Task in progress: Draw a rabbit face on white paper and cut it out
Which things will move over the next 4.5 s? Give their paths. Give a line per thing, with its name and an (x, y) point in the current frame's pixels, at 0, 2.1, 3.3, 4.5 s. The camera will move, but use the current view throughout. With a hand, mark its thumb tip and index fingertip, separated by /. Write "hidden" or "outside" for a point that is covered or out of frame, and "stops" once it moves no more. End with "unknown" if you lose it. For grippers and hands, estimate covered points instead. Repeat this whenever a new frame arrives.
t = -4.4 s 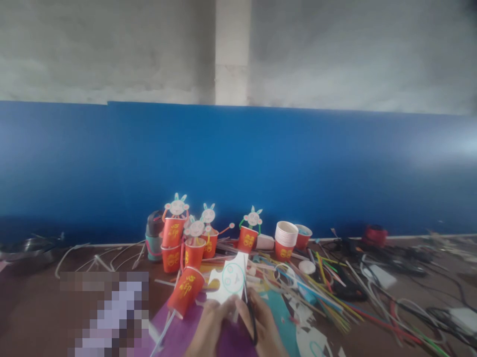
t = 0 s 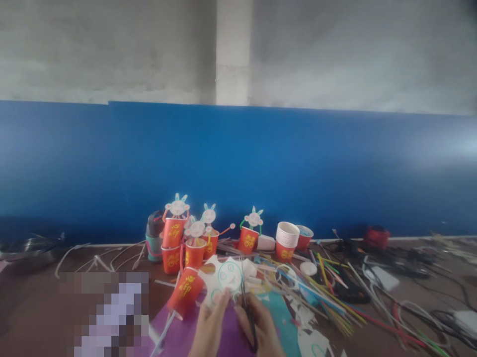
right hand: (237, 306)/(238, 315) (237, 303)/(238, 313) (234, 304)/(241, 314) (230, 313)/(225, 303)

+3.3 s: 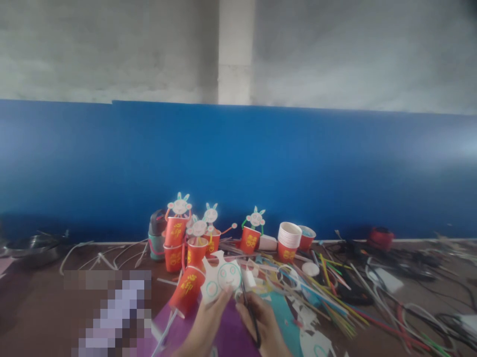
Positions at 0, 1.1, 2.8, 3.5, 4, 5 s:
white paper with rabbit drawing: (223, 279) (221, 283) (218, 281) (217, 279) stops
left hand: (233, 285)/(234, 281) (232, 291)/(234, 291) (233, 285)/(233, 280) (230, 284)/(231, 275) stops
right hand: (236, 303)/(243, 314) (232, 313)/(227, 303) (236, 308)/(238, 319) (236, 307)/(241, 318) (235, 309)/(238, 319) (236, 311)/(238, 280)

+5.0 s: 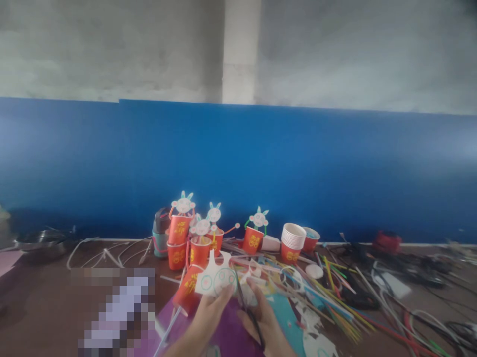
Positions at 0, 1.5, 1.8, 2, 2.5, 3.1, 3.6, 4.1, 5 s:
right hand: (239, 311)/(241, 280) (239, 312)/(231, 299) (240, 312)/(231, 298) (235, 315)/(229, 298) (236, 317)/(232, 299) stops

